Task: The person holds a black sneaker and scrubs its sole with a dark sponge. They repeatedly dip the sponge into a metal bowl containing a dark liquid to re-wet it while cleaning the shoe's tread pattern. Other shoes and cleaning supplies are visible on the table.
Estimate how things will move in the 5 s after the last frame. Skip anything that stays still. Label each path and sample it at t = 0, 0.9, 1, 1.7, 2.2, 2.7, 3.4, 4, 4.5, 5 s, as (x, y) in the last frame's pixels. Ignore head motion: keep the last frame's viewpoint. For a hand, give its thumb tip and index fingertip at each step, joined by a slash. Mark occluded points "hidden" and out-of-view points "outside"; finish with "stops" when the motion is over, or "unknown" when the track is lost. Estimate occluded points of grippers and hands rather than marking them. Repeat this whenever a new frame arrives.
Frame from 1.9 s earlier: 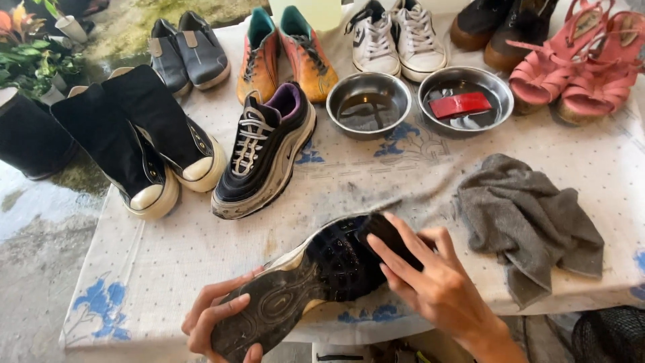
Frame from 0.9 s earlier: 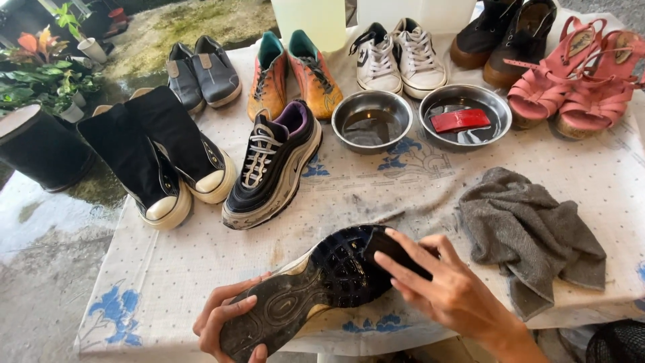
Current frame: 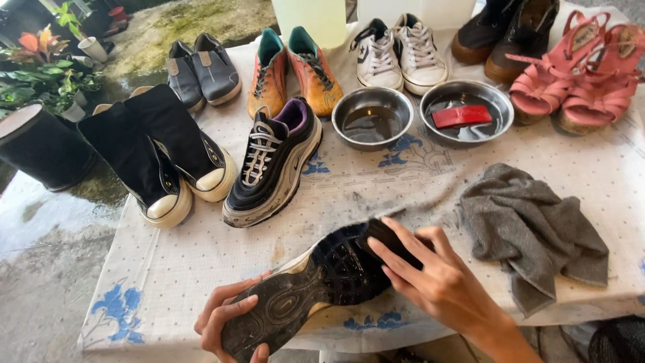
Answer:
dark rectangular scrubbing sponge: (391, 245) (398, 268) (395, 266) (401, 231) (410, 237) (401, 238) (388, 243) (391, 238) (391, 231) (386, 222)
left hand: (261, 338)/(257, 296) (262, 336)/(255, 294) (264, 337)/(256, 294) (268, 341)/(258, 299) (270, 347)/(259, 299) (270, 348)/(260, 301) (270, 348)/(260, 301) (267, 350)/(258, 305) (264, 346)/(254, 302) (265, 344)/(255, 301)
right hand: (383, 269)/(372, 240) (403, 319)/(378, 237) (394, 316)/(389, 232) (374, 251)/(396, 210) (382, 253)/(407, 216) (372, 257)/(401, 216) (359, 264)/(386, 223) (364, 254)/(387, 214) (369, 257)/(382, 212) (368, 254)/(375, 204)

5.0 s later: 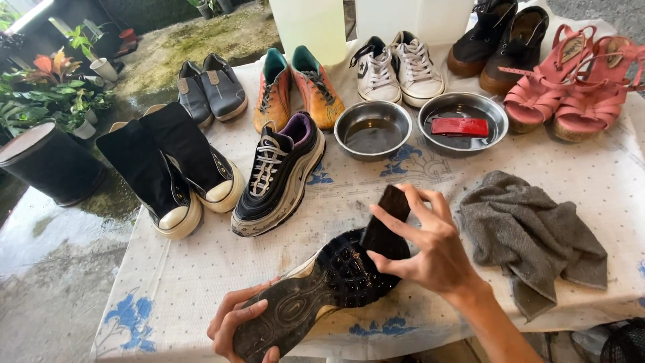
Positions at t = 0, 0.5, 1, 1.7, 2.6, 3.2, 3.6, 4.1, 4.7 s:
black sneaker with dark treaded sole: (319, 288) (317, 286) (320, 286) (316, 275) stops
dark rectangular scrubbing sponge: (386, 223) (386, 223) (380, 215) (394, 231) (386, 221) (384, 225) (376, 213) (367, 201) (372, 217)
left hand: (273, 341)/(263, 301) (273, 341)/(264, 301) (274, 338)/(267, 298) (265, 319)/(261, 283) (269, 323)/(262, 286) (266, 322)/(261, 285) stops
right hand: (370, 255)/(375, 206) (375, 259)/(372, 211) (371, 249)/(366, 203) (385, 266)/(380, 219) (376, 253)/(365, 211) (384, 264)/(364, 219) (373, 249)/(354, 208) (363, 238)/(349, 194) (369, 254)/(350, 209)

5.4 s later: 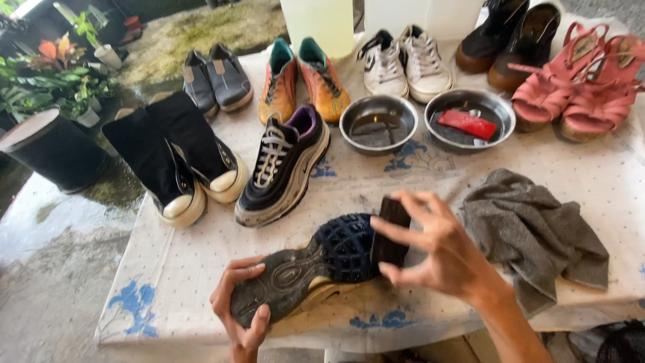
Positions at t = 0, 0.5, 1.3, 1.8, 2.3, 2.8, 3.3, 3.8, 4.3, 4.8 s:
dark rectangular scrubbing sponge: (391, 234) (405, 235) (367, 258) (389, 254) (393, 263) (414, 255) (417, 254) (424, 255) (422, 259) (407, 276)
left hand: (265, 304)/(263, 272) (263, 299)/(264, 267) (264, 301)/(264, 268) (264, 301)/(264, 268) (257, 296)/(261, 265) (253, 301)/(257, 268) (247, 287)/(262, 260) stops
right hand: (385, 269)/(372, 220) (386, 265)/(396, 215) (340, 276)/(371, 233) (366, 271)/(397, 229) (378, 282)/(392, 240) (402, 277)/(413, 233) (415, 288)/(396, 239) (427, 299)/(410, 248) (410, 298)/(410, 244) (388, 293)/(407, 258)

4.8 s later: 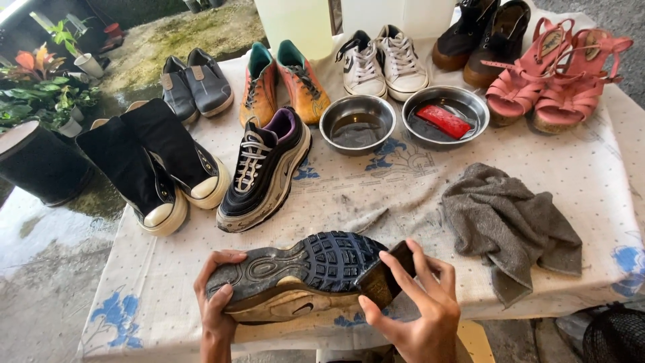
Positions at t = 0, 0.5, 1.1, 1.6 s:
dark rectangular scrubbing sponge: (386, 274) (414, 268) (410, 259) (414, 242)
right hand: (368, 292)/(385, 257) (393, 279)/(414, 252) (406, 299)/(397, 254) (417, 277)/(397, 234)

